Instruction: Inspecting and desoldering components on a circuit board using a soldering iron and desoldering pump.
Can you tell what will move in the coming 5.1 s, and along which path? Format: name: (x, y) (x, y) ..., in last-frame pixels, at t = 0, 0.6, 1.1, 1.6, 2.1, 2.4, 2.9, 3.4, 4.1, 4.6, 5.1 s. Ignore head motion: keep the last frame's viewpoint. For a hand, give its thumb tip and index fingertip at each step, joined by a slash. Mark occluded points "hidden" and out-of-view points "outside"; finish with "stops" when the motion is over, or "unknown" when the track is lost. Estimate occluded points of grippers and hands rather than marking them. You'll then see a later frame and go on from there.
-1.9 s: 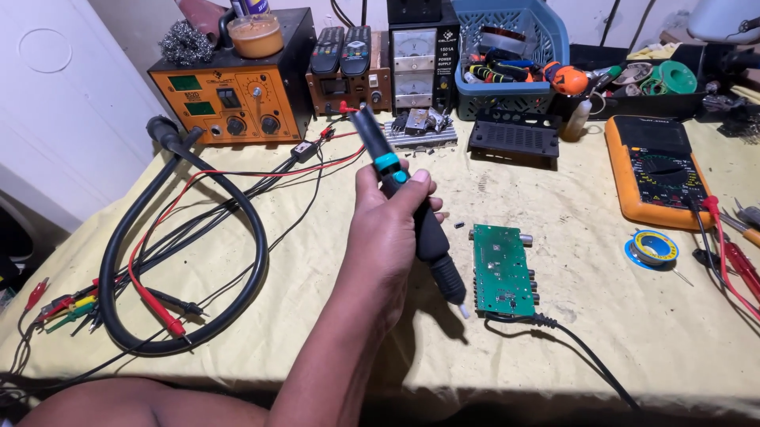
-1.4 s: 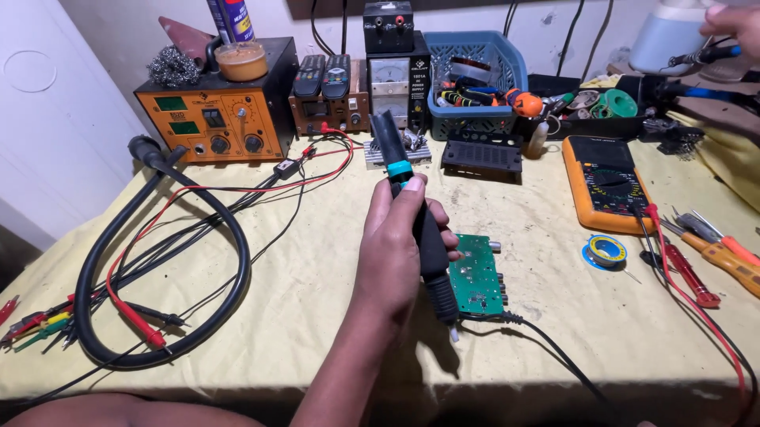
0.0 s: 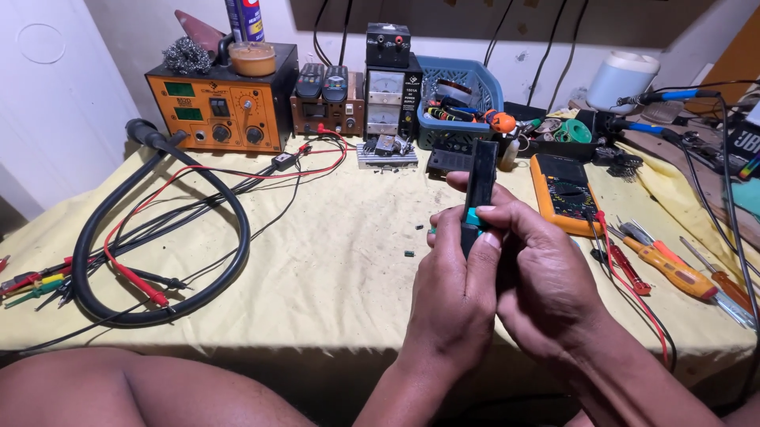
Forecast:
black and teal desoldering pump: (473, 235) (381, 236) (373, 248) (484, 288) (467, 277) (467, 276) (470, 277) (458, 272) (452, 268) (457, 274) (444, 260)
left hand: (483, 233)/(484, 214) (358, 197)/(373, 196) (350, 207)/(361, 213) (501, 271)/(509, 256) (495, 263)/(490, 237) (496, 270)/(476, 241) (483, 292)/(472, 241) (478, 286)/(465, 230) (470, 268)/(457, 236) (471, 290)/(459, 241) (456, 261)/(447, 222)
right hand: (468, 169)/(429, 184) (485, 237)/(446, 241) (461, 291)/(431, 304) (506, 192)/(458, 222) (478, 237)/(455, 187) (470, 235)/(442, 202) (490, 216)/(449, 221) (467, 232)/(439, 203) (460, 244)/(434, 214) (475, 212)/(451, 216) (464, 222)/(434, 199)

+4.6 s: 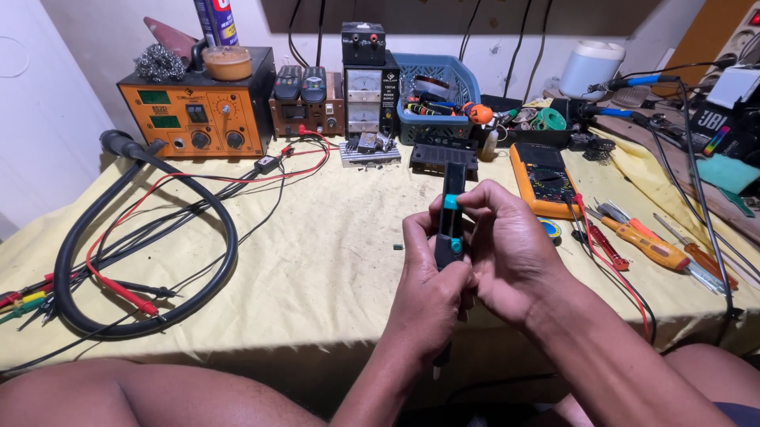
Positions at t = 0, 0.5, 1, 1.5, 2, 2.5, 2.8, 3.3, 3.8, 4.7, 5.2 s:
black and teal desoldering pump: (448, 259) (434, 245) (431, 243) (342, 210) (331, 221) stops
small dark green capacitor: (398, 247) (398, 247) (398, 247) (398, 247) (398, 247) (412, 219) (422, 199) (436, 206) (445, 206) stops
left hand: (462, 276)/(448, 229) (446, 249)/(435, 212) (450, 245)/(435, 211) (356, 198)/(345, 199) (383, 229)/(386, 217) (404, 223)/(409, 226) (417, 204)/(421, 201) (432, 209)/(433, 206) (439, 213)/(442, 208) (437, 212)/(441, 198) (440, 219)/(450, 202)
right hand: (461, 200)/(439, 206) (451, 210)/(422, 191) (441, 219)/(420, 187) (462, 270)/(444, 256) (517, 285)/(500, 273) (519, 280)/(502, 269) (489, 266)/(473, 255) (459, 227)/(447, 218) (451, 217)/(445, 208) (444, 213)/(437, 210) (448, 214)/(443, 214)

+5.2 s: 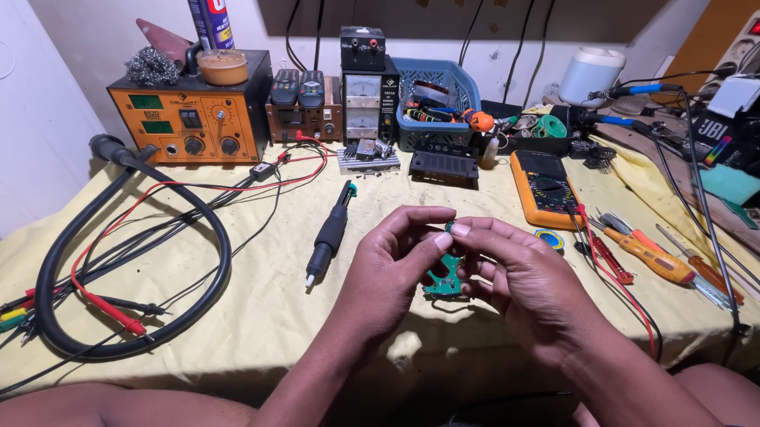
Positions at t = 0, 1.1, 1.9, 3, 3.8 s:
small dark green capacitor: (450, 227) (444, 230) (444, 243) (448, 240) hidden
left hand: (447, 236)/(456, 217) (435, 226)/(453, 240) (434, 236)/(452, 254) (439, 243)/(449, 239) (382, 254)/(386, 254)
right hand: (455, 230)/(448, 229) (454, 229)/(450, 227) (453, 246)/(451, 245) (453, 246)/(452, 244) (587, 238)/(573, 224)

